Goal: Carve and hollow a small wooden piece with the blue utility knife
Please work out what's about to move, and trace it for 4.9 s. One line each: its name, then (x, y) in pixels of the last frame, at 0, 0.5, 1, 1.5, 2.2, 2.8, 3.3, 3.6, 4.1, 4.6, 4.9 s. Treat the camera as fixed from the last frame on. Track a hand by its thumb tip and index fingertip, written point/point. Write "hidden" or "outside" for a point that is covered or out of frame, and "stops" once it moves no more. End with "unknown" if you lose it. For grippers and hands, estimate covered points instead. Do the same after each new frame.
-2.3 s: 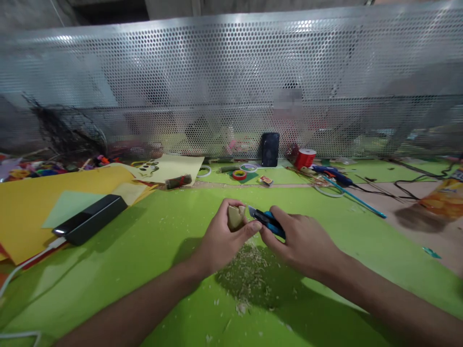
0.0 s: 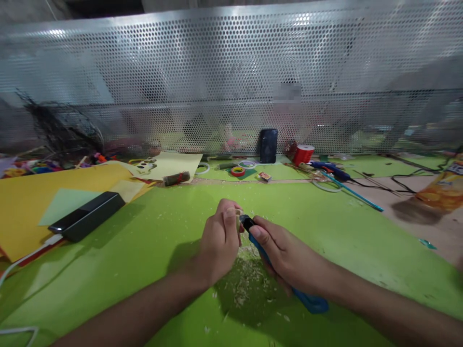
blue utility knife: (275, 263) (271, 269) (272, 264) (273, 262) (283, 265) (274, 272) (277, 267) (278, 269) (277, 273) (274, 266) (275, 259)
left hand: (232, 205)/(241, 214) (228, 202)/(242, 211) (227, 196)/(242, 208) (226, 199)/(238, 207) (231, 205)/(241, 217) (228, 198)/(243, 213) (233, 206)/(239, 209) (230, 204)/(238, 214) (231, 197)/(242, 216) (233, 198)/(244, 212) (235, 204)/(244, 209)
right hand: (248, 225)/(249, 240) (248, 227)/(252, 244) (252, 222)/(253, 242) (249, 226)/(256, 243) (249, 230)/(253, 247) (248, 229)/(251, 247) (248, 231)/(251, 243) (248, 232)/(248, 245) (247, 232)/(245, 251) (252, 220)/(245, 242) (247, 221)/(251, 235)

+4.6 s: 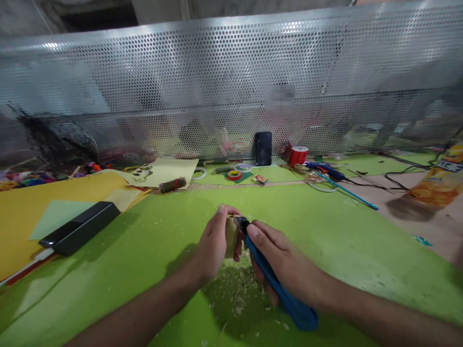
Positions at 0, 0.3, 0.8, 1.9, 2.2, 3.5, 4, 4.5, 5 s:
small hollow wooden piece: (231, 235) (231, 232) (232, 228) (236, 232) (238, 231) (233, 222) stops
blue utility knife: (271, 272) (272, 265) (267, 231) (274, 232) (274, 234) (265, 227) stops
left hand: (227, 204)/(240, 217) (230, 210)/(239, 214) (230, 210)/(237, 213) (257, 246)/(243, 236) (260, 242)/(243, 232) (256, 230)/(242, 217) (255, 227)/(240, 209) (251, 221)/(240, 212) (253, 225)/(245, 211)
right hand: (247, 225)/(242, 248) (242, 226)/(247, 240) (246, 231)/(253, 232) (260, 238)/(264, 232) (259, 240)/(264, 232) (252, 237)/(261, 235) (257, 232)/(263, 233) (253, 234)/(254, 218) (251, 234)/(262, 228)

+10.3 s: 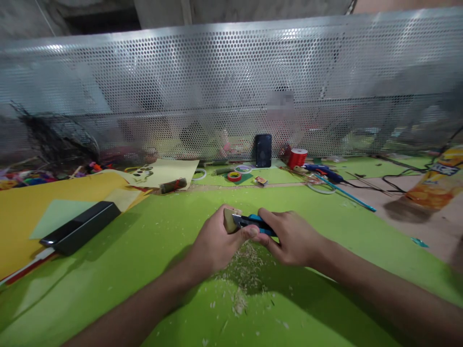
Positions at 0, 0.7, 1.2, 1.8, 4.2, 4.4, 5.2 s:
small hollow wooden piece: (231, 221) (232, 222) (233, 219) (232, 220) hidden (223, 204) (238, 224)
blue utility knife: (265, 227) (263, 228) (264, 226) (264, 226) (273, 304) (270, 239) (268, 228)
right hand: (253, 235)/(263, 231) (251, 238)/(261, 231) (251, 236)/(261, 230) (251, 235)/(261, 231) (245, 255)/(244, 258) (257, 238)/(252, 235) (265, 233)/(265, 226)

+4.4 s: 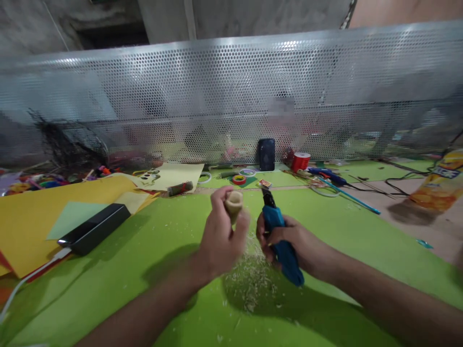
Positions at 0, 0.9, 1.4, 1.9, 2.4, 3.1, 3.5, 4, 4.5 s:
small hollow wooden piece: (234, 205) (247, 225) (247, 228) (248, 230) (244, 226) (244, 226) (248, 228) stops
blue utility knife: (279, 239) (275, 230) (276, 230) (273, 227) (273, 230) stops
left hand: (247, 212)/(239, 195) (271, 233)/(255, 219) (272, 232)/(254, 226) (268, 229)/(254, 229) (268, 228)/(253, 220) (268, 230)/(252, 218) (273, 238)/(257, 223) (275, 242)/(257, 228) (271, 236)/(254, 222)
right hand: (266, 238)/(261, 235) (273, 234)/(272, 227) (275, 235)/(274, 230) (272, 233)/(272, 231) (269, 238)/(270, 238) (267, 241)/(269, 241) (274, 243)/(273, 239) (275, 241)/(273, 233) (274, 239)/(272, 233)

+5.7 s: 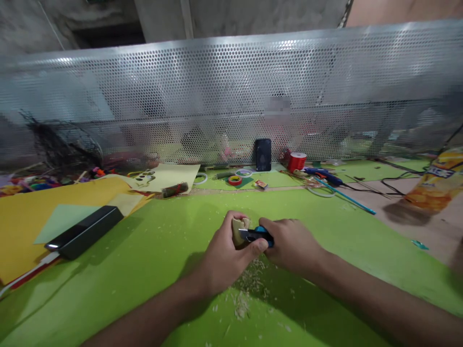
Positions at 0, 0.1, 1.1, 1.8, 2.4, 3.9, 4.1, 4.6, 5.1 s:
left hand: (265, 239)/(248, 223) (266, 240)/(249, 223) (266, 241)/(251, 222) (267, 241)/(249, 231) (266, 238)/(248, 226) (266, 242)/(250, 237) (267, 241)/(249, 236) (266, 245)/(252, 231) (262, 236)/(249, 223)

